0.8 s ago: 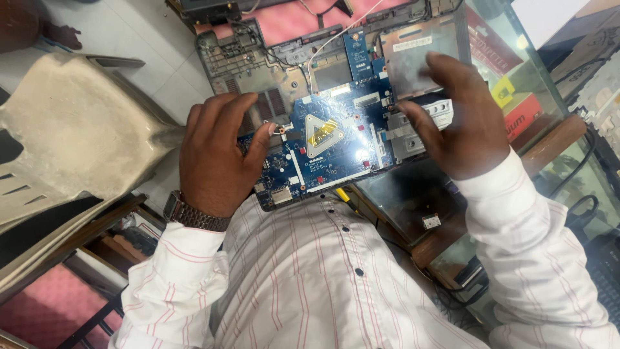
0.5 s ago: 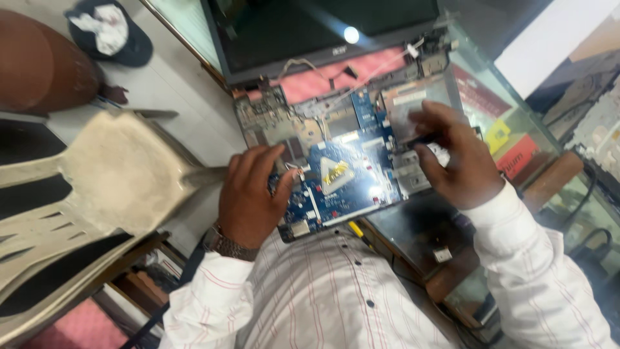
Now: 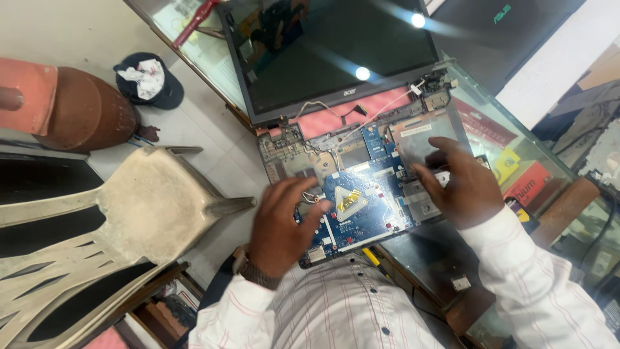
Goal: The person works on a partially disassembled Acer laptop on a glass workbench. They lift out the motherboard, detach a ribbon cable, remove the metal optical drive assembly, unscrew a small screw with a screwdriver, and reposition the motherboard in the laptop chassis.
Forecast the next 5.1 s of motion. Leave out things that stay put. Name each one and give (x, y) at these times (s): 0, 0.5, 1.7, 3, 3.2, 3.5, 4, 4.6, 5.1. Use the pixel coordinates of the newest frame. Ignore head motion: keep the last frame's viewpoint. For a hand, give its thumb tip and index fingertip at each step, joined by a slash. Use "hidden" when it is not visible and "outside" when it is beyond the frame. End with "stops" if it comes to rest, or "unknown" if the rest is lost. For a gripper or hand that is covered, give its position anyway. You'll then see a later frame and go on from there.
black screwdriver with red cap: (438, 167) (442, 168) (446, 168) (438, 174) (436, 174) (439, 174) (448, 169) (431, 152) (499, 180)
right hand: (419, 173)/(433, 142) (423, 168)/(436, 138) (428, 177)/(441, 146) (430, 179)/(436, 150) (426, 178)/(438, 152) (429, 177)/(443, 150) (441, 170)/(461, 147) (424, 157)/(435, 131) (492, 180)/(529, 163)

